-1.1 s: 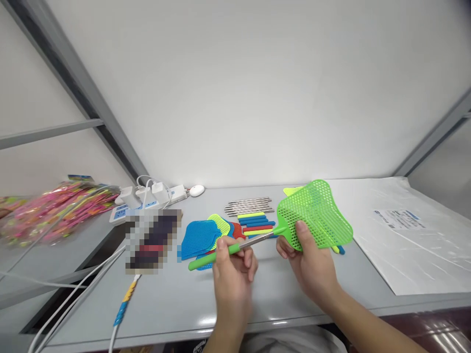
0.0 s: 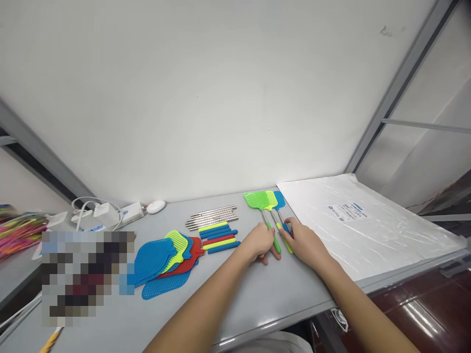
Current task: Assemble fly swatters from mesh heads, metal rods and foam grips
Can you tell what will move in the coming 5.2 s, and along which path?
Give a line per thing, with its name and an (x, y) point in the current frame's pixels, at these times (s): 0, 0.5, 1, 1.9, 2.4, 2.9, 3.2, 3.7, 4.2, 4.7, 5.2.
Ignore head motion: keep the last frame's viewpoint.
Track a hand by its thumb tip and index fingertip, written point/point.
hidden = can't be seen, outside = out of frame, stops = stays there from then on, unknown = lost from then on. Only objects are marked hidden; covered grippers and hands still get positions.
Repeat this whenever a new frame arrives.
green fly swatter: (266, 222) (268, 222) (267, 224) (238, 218) stops
telescopic metal rod: hidden hidden hidden (211, 214) (212, 214) (209, 212) (209, 195) (229, 262) (210, 273) (250, 235) (245, 235)
blue foam grip: (224, 247) (224, 247) (224, 247) (224, 247) (224, 247) (224, 247) (224, 247) (221, 254) (192, 266) (211, 272) (213, 275)
left hand: (277, 231)/(274, 238) (283, 242)/(278, 241) (279, 235)/(275, 249) (213, 267)/(219, 256) (211, 270)/(218, 260) (201, 265)/(209, 256) (169, 261)/(176, 250) (147, 286)/(159, 273) (196, 272)/(203, 255) (220, 267)/(222, 281) (220, 273)/(225, 282)
right hand: (282, 228)/(285, 224) (282, 229)/(284, 224) (281, 227)/(284, 222) (209, 211)/(210, 210) (215, 212)/(214, 208) (213, 213)/(212, 210) (218, 199)/(214, 199) (238, 259)/(233, 257) (203, 282)/(199, 277) (249, 215)/(234, 236) (226, 227)/(226, 252)

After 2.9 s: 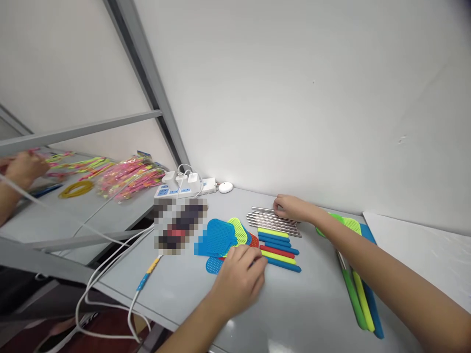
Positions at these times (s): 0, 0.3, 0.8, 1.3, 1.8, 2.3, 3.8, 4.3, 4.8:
green fly swatter: (341, 262) (341, 262) (341, 262) (341, 262) (341, 262) (341, 262) (339, 249) (361, 254) (359, 257)
telescopic metal rod: (271, 210) (283, 198) (283, 277) (276, 295) (348, 294) (331, 280) (301, 253) hidden hidden
blue foam grip: (283, 265) (283, 265) (277, 263) (256, 272) (274, 290) (275, 295) (289, 270) hidden hidden
neon yellow fly swatter: (353, 265) (353, 265) (353, 265) (353, 265) (353, 265) (353, 265) (353, 265) (354, 251) (350, 260)
left hand: (261, 270)/(269, 264) (235, 250)/(242, 242) (216, 262)/(226, 257) (261, 283)/(266, 263) (287, 295)/(283, 306) (284, 299)/(285, 310) (298, 269)/(296, 280) unknown
right hand: (275, 213)/(273, 209) (291, 207)/(287, 205) (295, 281)/(289, 275) (267, 299)/(264, 291) (354, 266)/(320, 278) (313, 261)/(302, 287) (344, 262)/(351, 271) (365, 260)/(368, 273) (361, 261)/(369, 277)

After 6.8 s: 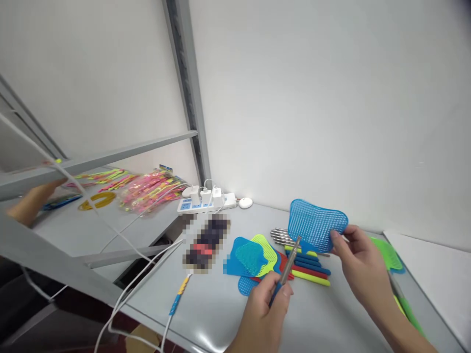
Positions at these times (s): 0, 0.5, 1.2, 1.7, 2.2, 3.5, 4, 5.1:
telescopic metal rod: (290, 263) (315, 289) (323, 294) (326, 299) (332, 319) outside outside outside
blue foam grip: (277, 291) (288, 297) (302, 305) hidden hidden hidden outside (193, 325)
blue mesh swatter head: (316, 226) (371, 255) (384, 270) (390, 273) (403, 288) (436, 346) outside hidden
left hand: (289, 284)/(291, 297) (300, 306)/(305, 290) (304, 311)/(308, 291) (308, 317)/(313, 298) (317, 341)/(317, 330) outside outside (283, 342)/(257, 338)
right hand: (330, 232)/(327, 231) (395, 267)/(387, 276) (378, 276)/(370, 286) (366, 280)/(372, 317) (378, 300)/(391, 344) outside outside outside

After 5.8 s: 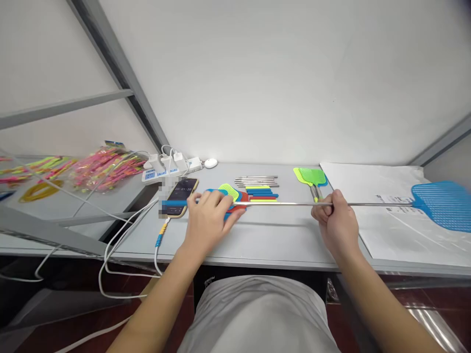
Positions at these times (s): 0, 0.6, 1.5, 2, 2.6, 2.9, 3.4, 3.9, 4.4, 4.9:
telescopic metal rod: (298, 204) (284, 215) (326, 237) (319, 220) (321, 207) (317, 211) (328, 218) (324, 221) (319, 219) (306, 225)
blue foam grip: (177, 203) (154, 222) (186, 233) (158, 224) (170, 216) (168, 220) (191, 227) (183, 225) (194, 234) (198, 231)
blue mesh swatter head: (447, 205) (442, 203) hidden hidden hidden hidden (464, 211) (467, 219) (458, 201) (422, 215)
left hand: (242, 211)/(233, 207) (249, 202)/(251, 222) (253, 219)/(251, 244) (210, 206)/(209, 231) (185, 209)/(199, 219) (177, 208)/(191, 226) (215, 212)/(231, 233) (179, 209)/(191, 230) (197, 217)/(208, 237) (196, 213)/(209, 234)
right hand: (335, 189)/(331, 212) (319, 198)/(317, 221) (289, 222)/(295, 245) (336, 201)/(341, 227) (339, 195)/(336, 212) (335, 197)/(334, 217) (302, 208)/(305, 227) (311, 208)/(316, 228) (296, 208)/(302, 229) (272, 212)/(278, 232)

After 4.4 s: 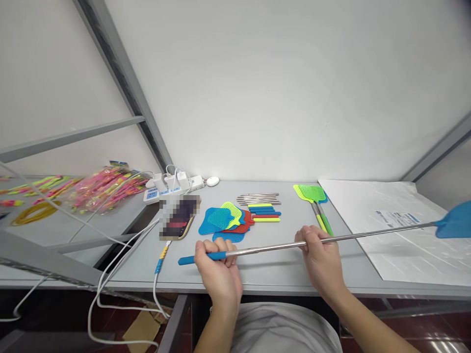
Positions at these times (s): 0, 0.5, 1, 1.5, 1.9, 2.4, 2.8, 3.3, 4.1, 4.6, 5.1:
green fly swatter: (319, 208) (319, 208) (319, 208) (319, 208) (319, 208) (319, 208) (319, 208) (319, 208) (319, 208) (320, 192) (315, 196)
telescopic metal rod: (327, 239) (315, 246) (290, 237) (286, 248) (264, 234) (239, 241) (240, 238) (288, 208) (295, 197) (305, 205) (302, 206)
blue foam grip: (202, 258) (206, 254) (188, 251) (208, 253) (195, 249) (200, 263) (204, 253) (267, 228) (298, 209) (310, 218) (314, 228)
blue mesh swatter head: (456, 222) (427, 235) (394, 218) (379, 240) (352, 209) (287, 214) (294, 218) (306, 188) (291, 175) (298, 184) (291, 185)
left hand: (205, 239)/(216, 261) (204, 235)/(216, 257) (193, 232)/(201, 255) (214, 234)/(224, 255) (198, 231)/(208, 249) (216, 237)/(224, 258) (216, 231)/(223, 252) (291, 229)/(289, 226) (304, 216)/(310, 218) (318, 225)/(318, 223) (316, 238)/(315, 227)
right hand: (304, 228)/(311, 250) (280, 232)/(287, 254) (290, 223)/(300, 244) (277, 230)/(281, 254) (347, 213)/(305, 197) (290, 218)/(274, 219) (290, 222)/(275, 220) (305, 188)/(301, 191) (323, 199)/(323, 191) (322, 221)/(323, 216) (321, 222)/(322, 217)

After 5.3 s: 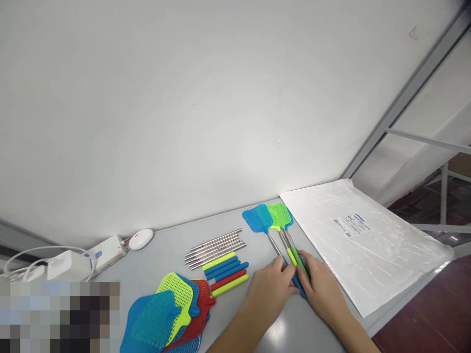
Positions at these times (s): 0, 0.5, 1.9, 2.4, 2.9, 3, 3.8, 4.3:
left hand: (298, 295)/(292, 276) (301, 296)/(294, 277) (301, 292)/(293, 268) (301, 288)/(297, 271) (313, 306)/(297, 264) (314, 308)/(298, 265) (304, 295)/(298, 274) (305, 293)/(300, 270)
right hand: (299, 267)/(296, 254) (300, 267)/(297, 253) (302, 266)/(297, 254) (301, 264)/(297, 253) (317, 259)/(308, 252) (314, 260)/(305, 253) (301, 268)/(299, 254) (298, 263)/(297, 254)

